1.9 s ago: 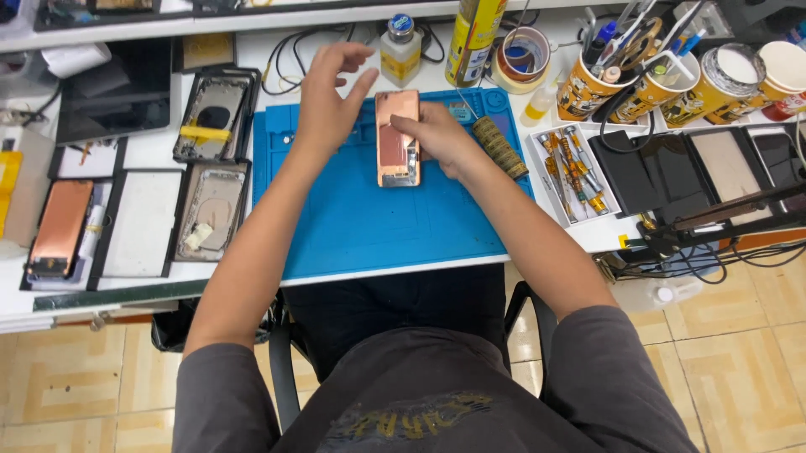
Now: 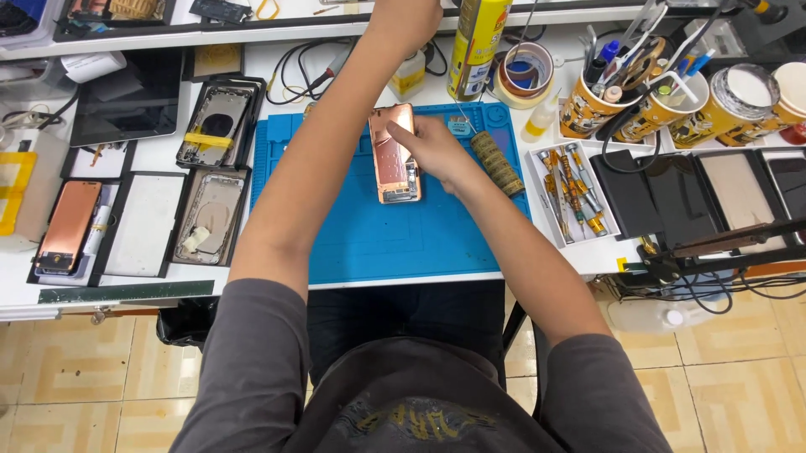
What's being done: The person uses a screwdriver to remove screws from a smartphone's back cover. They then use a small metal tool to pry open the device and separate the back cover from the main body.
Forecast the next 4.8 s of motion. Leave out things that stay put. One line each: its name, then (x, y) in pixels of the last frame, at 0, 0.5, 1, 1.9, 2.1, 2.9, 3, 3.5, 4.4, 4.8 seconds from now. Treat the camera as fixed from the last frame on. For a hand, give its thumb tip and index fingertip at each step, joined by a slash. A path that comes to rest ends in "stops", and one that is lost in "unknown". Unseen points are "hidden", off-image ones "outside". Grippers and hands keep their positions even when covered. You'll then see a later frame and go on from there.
copper-backed phone screen panel: (395, 154) (420, 125) (381, 149) (375, 150) (375, 148) (376, 150) (376, 151) (377, 143) (375, 147) (383, 137)
right hand: (385, 123)/(387, 138) (423, 96)/(418, 94) (377, 128)/(378, 111) (374, 125)/(370, 127) (374, 124)/(369, 127) (371, 124)/(367, 124) (370, 125)/(365, 121) (385, 114)/(373, 126) (381, 117)/(372, 131) (393, 110)/(381, 126)

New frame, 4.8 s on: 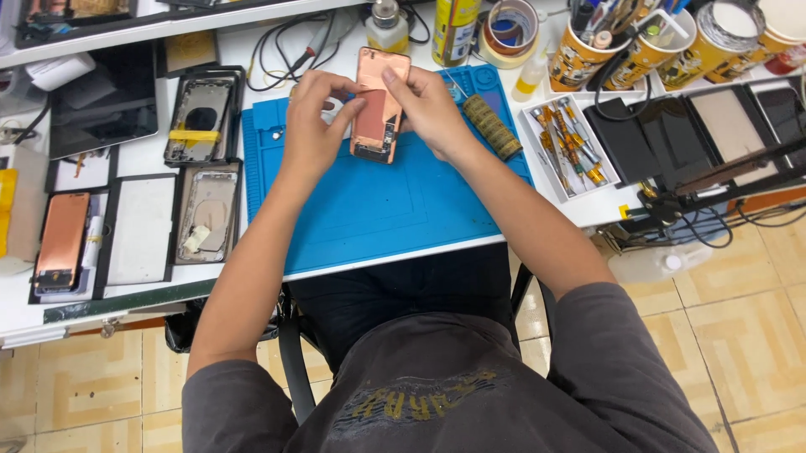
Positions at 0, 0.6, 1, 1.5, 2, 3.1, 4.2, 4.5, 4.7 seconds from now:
copper-backed phone screen panel: (379, 104) (366, 103) (366, 110) (361, 117) (363, 117) (358, 111) (362, 99) (369, 103) (369, 105)
small squeeze bottle with yellow band: (530, 77) (525, 77) (520, 40) (420, 83) (419, 87) (535, 34) (526, 80) stops
left hand: (362, 97)/(359, 90) (346, 88)/(352, 81) (354, 105)/(359, 96) (353, 105)/(353, 104) (353, 106)/(356, 105) (345, 97)/(343, 96) (343, 88)/(343, 87) (354, 96)/(350, 92) (352, 95)/(347, 95)
right hand: (386, 75)/(375, 94) (514, 51)/(565, 35) (496, 47)/(527, 41) (405, 99)/(407, 71) (405, 101)/(407, 79) (519, 41)/(544, 25) (401, 70)/(352, 67) (394, 76)/(346, 78) (393, 78)/(342, 87)

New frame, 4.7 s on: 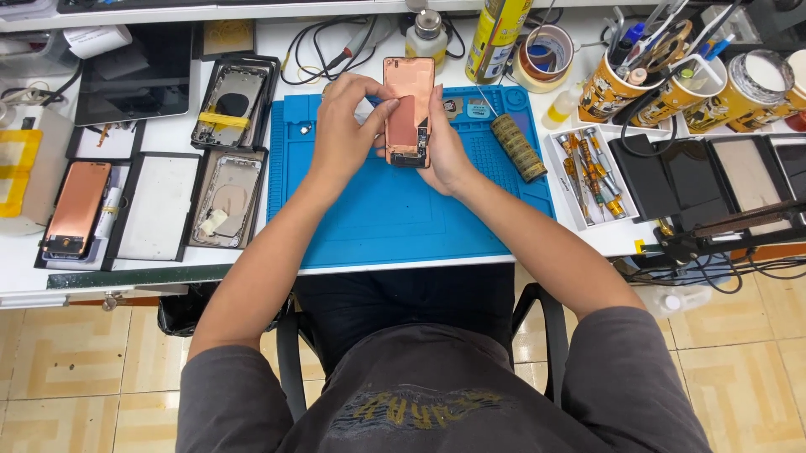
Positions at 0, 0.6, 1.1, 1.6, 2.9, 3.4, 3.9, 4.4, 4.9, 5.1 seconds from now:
right hand: (436, 89)/(382, 91) (431, 91)/(380, 96) (432, 91)/(382, 93) (428, 92)/(377, 101) (428, 89)/(379, 88) (427, 91)/(387, 86) (428, 87)/(377, 98) (428, 89)/(392, 88) (426, 88)/(406, 85) (425, 86)/(377, 101)

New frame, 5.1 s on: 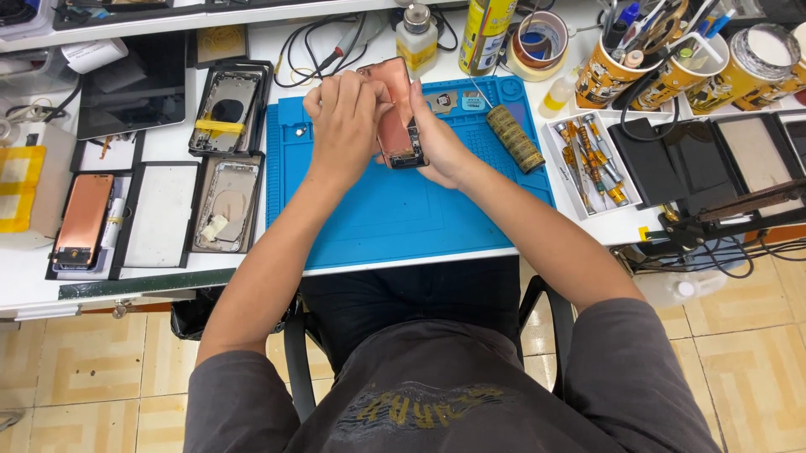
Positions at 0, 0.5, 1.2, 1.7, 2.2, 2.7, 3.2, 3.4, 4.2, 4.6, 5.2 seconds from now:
left hand: (386, 94)/(377, 99) (388, 98)/(382, 97) (390, 96)/(381, 97) (382, 97)/(379, 103) (399, 106)/(387, 102) (390, 103)/(384, 107) (396, 107)/(386, 99) (393, 104)/(384, 102) (391, 94)/(383, 97) (389, 99)/(378, 94) (384, 95)/(377, 98)
right hand: (412, 84)/(367, 101) (414, 84)/(370, 113) (412, 87)/(391, 84) (412, 84)/(376, 126) (412, 85)/(371, 124) (409, 86)/(372, 136) (415, 78)/(373, 128) (416, 79)/(374, 118) (419, 85)/(374, 102) (418, 85)/(389, 102) (403, 80)/(390, 91)

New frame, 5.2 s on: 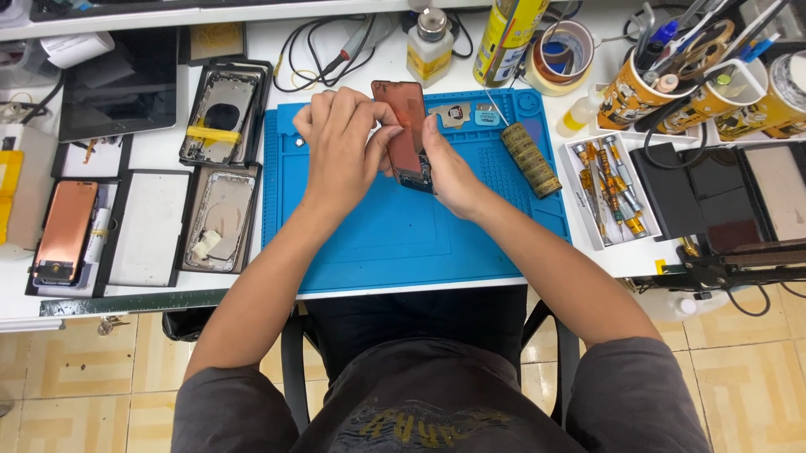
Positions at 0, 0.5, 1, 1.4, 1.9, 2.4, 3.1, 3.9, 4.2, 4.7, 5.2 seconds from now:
left hand: (398, 122)/(390, 125) (400, 130)/(389, 127) (399, 128)/(390, 132) (396, 129)/(392, 132) (403, 133)/(395, 135) (408, 134)/(400, 130) (405, 131)/(398, 135) (406, 135)/(399, 128) (402, 132)/(400, 131) (403, 131)/(400, 133) (412, 137)/(403, 130)
right hand: (421, 112)/(403, 113) (436, 124)/(402, 118) (441, 119)/(385, 135) (436, 129)/(382, 145) (437, 137)/(393, 131) (446, 121)/(389, 149) (445, 109)/(381, 141) (438, 114)/(385, 139) (434, 117)/(388, 140) (429, 124)/(389, 152) (432, 122)/(390, 152)

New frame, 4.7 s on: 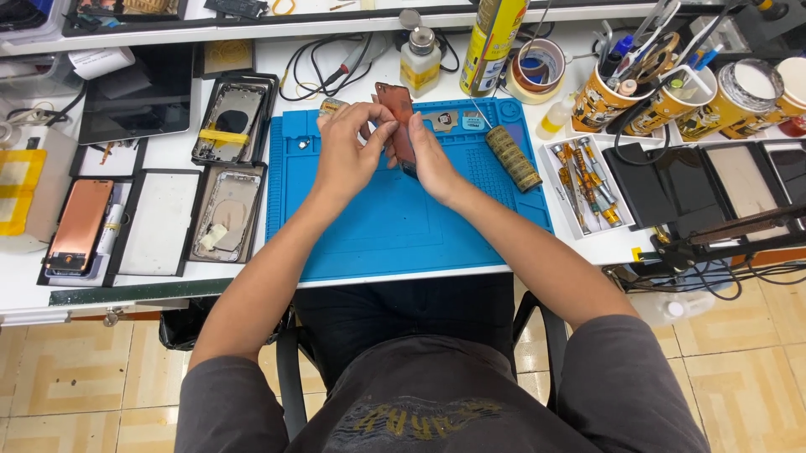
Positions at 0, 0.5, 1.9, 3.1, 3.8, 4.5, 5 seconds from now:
left hand: (394, 120)/(391, 121) (403, 125)/(394, 119) (400, 128)/(393, 128) (401, 136)/(390, 132) (393, 123)/(384, 138) (524, 436)/outside unknown
right hand: (417, 116)/(383, 144) (419, 113)/(383, 144) (414, 110)/(375, 143) (408, 99)/(378, 153) (426, 99)/(386, 138) stops

